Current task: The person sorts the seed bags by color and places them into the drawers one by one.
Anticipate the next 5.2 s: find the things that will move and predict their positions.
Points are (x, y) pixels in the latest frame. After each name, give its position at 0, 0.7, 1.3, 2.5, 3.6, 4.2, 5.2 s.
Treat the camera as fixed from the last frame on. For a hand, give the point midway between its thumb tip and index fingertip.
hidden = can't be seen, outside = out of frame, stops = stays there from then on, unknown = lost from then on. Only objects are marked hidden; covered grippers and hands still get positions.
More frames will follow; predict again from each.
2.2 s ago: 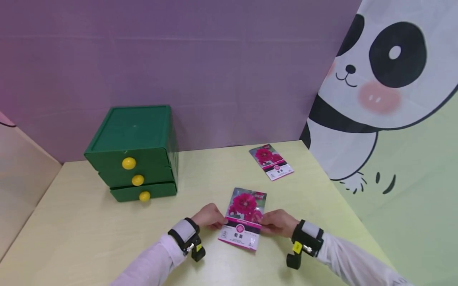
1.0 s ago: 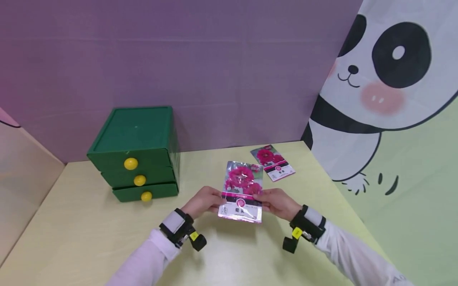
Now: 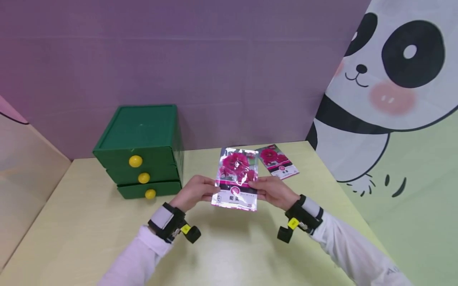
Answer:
pink flower seed packet: (236, 179) (229, 175) (222, 175) (213, 173) (215, 173) (211, 174) (208, 174)
left hand: (221, 189) (213, 185) (192, 178) (147, 178) (140, 177) (143, 175) (138, 183)
right hand: (250, 182) (243, 179) (237, 179) (229, 176) (230, 176) (226, 177) (223, 177)

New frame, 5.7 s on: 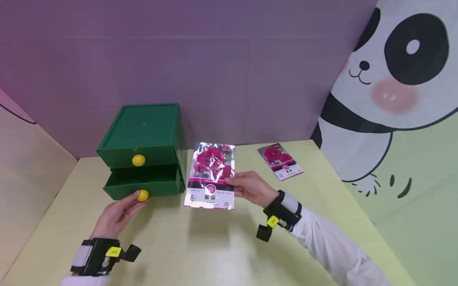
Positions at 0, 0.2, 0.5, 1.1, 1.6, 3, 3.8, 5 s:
pink flower seed packet: (211, 176) (211, 176) (210, 176) (209, 177) (202, 177) (160, 192) (148, 197) (146, 194)
green drawer with yellow knob: (143, 186) (142, 189) (141, 192) (141, 198) (140, 200) (136, 215) stops
left hand: (140, 192) (138, 196) (137, 200) (136, 211) (135, 217) stops
right hand: (227, 178) (227, 178) (226, 179) (224, 180) (218, 180) (178, 189) (166, 192) (162, 184)

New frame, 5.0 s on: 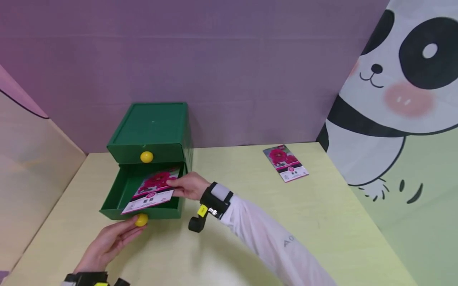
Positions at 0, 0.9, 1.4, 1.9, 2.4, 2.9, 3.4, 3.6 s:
right hand: (169, 182) (165, 185) (164, 181) (162, 175) (184, 148) (206, 134) (226, 130) (230, 131)

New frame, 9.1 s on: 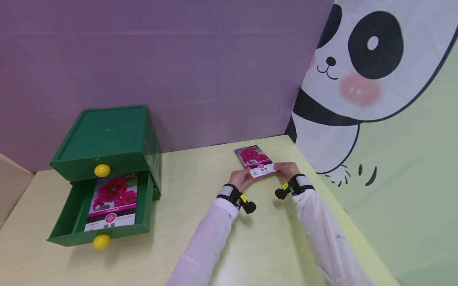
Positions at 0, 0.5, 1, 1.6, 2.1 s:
pink flower seed packet: (255, 160) (253, 161) (254, 155) (257, 153) (248, 152)
left hand: (251, 169) (248, 171) (249, 166) (244, 155) (228, 136)
right hand: (275, 165) (271, 168) (272, 162) (274, 159) (269, 157)

